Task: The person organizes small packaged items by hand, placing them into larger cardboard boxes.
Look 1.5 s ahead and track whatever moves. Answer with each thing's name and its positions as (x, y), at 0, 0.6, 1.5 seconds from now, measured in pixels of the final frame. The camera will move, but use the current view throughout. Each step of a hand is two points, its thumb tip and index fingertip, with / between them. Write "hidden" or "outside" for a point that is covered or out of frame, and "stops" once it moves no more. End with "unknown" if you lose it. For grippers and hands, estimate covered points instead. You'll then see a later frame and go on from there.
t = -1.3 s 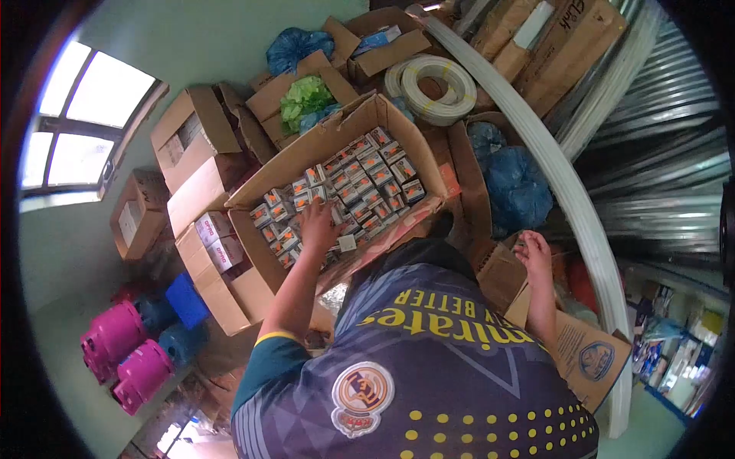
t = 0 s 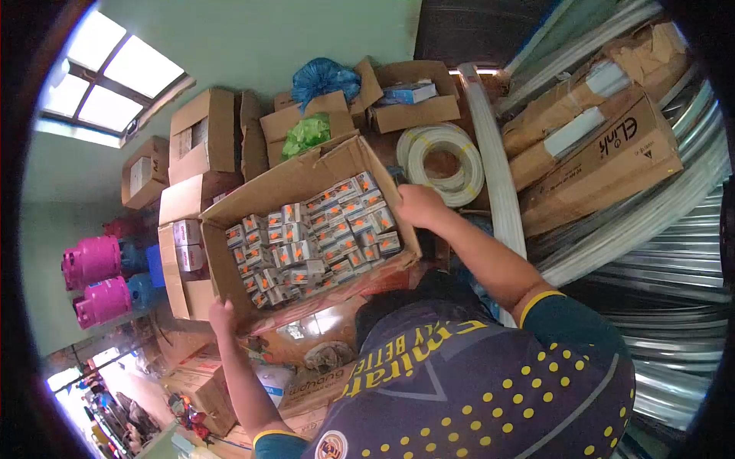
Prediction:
open cardboard box of small orange-and-white packages: (310, 233) (449, 116) (437, 65)
left hand: (229, 297)/(229, 298) (355, 138)/(346, 145) (380, 72)/(376, 78)
right hand: (402, 204)/(405, 201) (549, 120)/(550, 118) (512, 65)/(514, 65)

